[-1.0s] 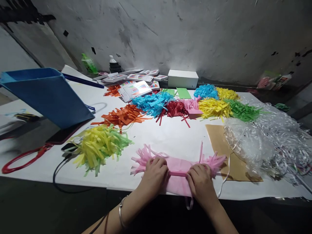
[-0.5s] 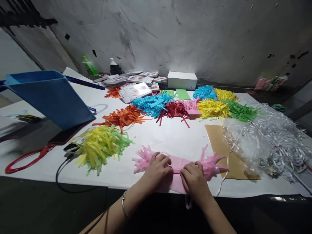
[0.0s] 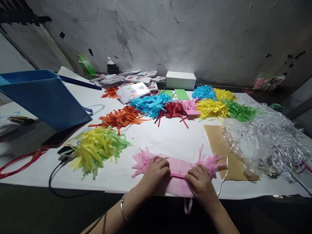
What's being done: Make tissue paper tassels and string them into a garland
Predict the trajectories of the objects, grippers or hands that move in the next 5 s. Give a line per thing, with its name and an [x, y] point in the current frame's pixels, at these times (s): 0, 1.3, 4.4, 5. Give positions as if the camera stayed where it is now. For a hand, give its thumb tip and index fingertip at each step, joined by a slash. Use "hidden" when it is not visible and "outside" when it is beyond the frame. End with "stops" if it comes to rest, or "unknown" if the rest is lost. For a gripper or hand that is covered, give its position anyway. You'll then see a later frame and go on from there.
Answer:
pink fringed tissue paper tassel: [177, 175] [178, 171] hidden [244, 230]
left hand: [171, 174]/[169, 175] [173, 172]/[175, 172] [259, 138]/[255, 136] [253, 204]/[241, 194]
right hand: [187, 176]/[183, 179] [181, 172]/[179, 174] unknown

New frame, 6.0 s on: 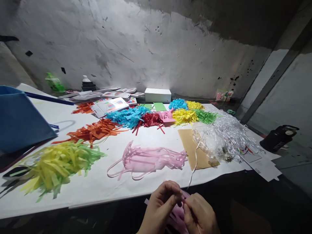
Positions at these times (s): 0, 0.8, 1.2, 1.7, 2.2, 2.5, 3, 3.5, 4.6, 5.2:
pink fringed tissue paper tassel: [177, 216] [179, 220] [177, 222] [172, 221] [132, 198] [73, 171] [60, 167] stops
pink fringed tissue paper tassel: [149, 159] [149, 159] [149, 159] [149, 159] [149, 159] [146, 158] [142, 175] [149, 171] [149, 178] [144, 177]
left hand: [181, 195]/[179, 196] [182, 200]/[182, 200] [182, 202]/[182, 195] [169, 206]/[175, 208] [105, 178]/[112, 174] [71, 143]/[72, 137] [134, 162]/[133, 160] [140, 173]/[146, 172] [137, 185]/[146, 178] [131, 183]/[135, 187]
right hand: [186, 205]/[181, 211] [186, 207]/[182, 212] [185, 208]/[181, 214] [179, 206]/[174, 215] [145, 184]/[145, 175] [146, 164]/[141, 164] [151, 179]/[146, 178] [161, 170]/[155, 163] [191, 167]/[190, 156] [158, 178]/[154, 180]

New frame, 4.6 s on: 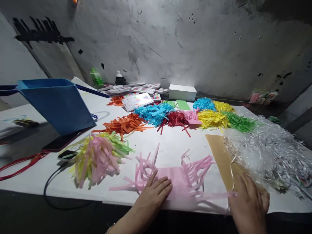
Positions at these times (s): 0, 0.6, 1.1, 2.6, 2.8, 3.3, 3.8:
pink fringed tissue paper tassel: [177, 187] [172, 184] [171, 178] [172, 198] [172, 203] [172, 198] [172, 204]
left hand: [166, 192]/[174, 186] [160, 188]/[162, 193] [158, 172]/[156, 179] [165, 204]/[165, 204] [162, 203]/[163, 210] [162, 195]/[164, 203] [162, 203]/[164, 208]
right hand: [229, 187]/[228, 172] [189, 192]/[184, 192] [187, 170]/[184, 173] [180, 204]/[178, 201] [183, 206]/[181, 210] [185, 196]/[180, 197] [186, 206]/[181, 208]

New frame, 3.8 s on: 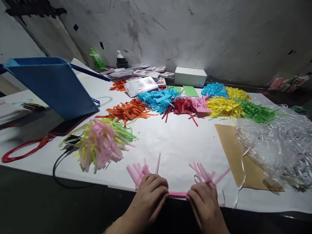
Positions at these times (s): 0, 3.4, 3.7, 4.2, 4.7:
pink fringed tissue paper tassel: [177, 194] outside [224, 213] [212, 206] [211, 208]
left hand: [167, 192]/[169, 197] [285, 209]/[263, 193] [215, 160]/[206, 157] [196, 162]/[195, 160] [208, 180]/[204, 177]

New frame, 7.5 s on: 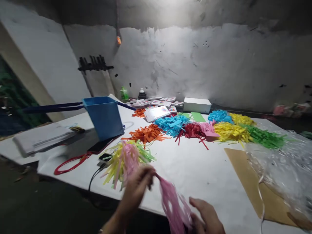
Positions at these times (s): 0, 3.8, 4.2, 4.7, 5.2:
pink fringed tissue paper tassel: [172, 203] [135, 151] stops
stack of red fringed tissue paper: [192, 130] [195, 135] [196, 132] [197, 137] [200, 146]
left hand: [154, 171]/[154, 174] [192, 145]/[193, 140] [193, 141]/[193, 142] unknown
right hand: [197, 208]/[194, 197] [200, 139]/[201, 140] [217, 150]/[214, 147] [308, 201]/[311, 206] unknown

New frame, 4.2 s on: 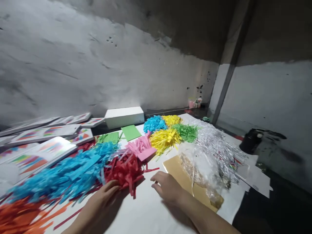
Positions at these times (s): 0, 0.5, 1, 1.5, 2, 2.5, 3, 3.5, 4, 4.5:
stack of red fringed tissue paper: [124, 170] [117, 193] outside outside outside outside outside outside outside outside
right hand: [154, 184]/[151, 181] [219, 177]/[221, 180] unknown

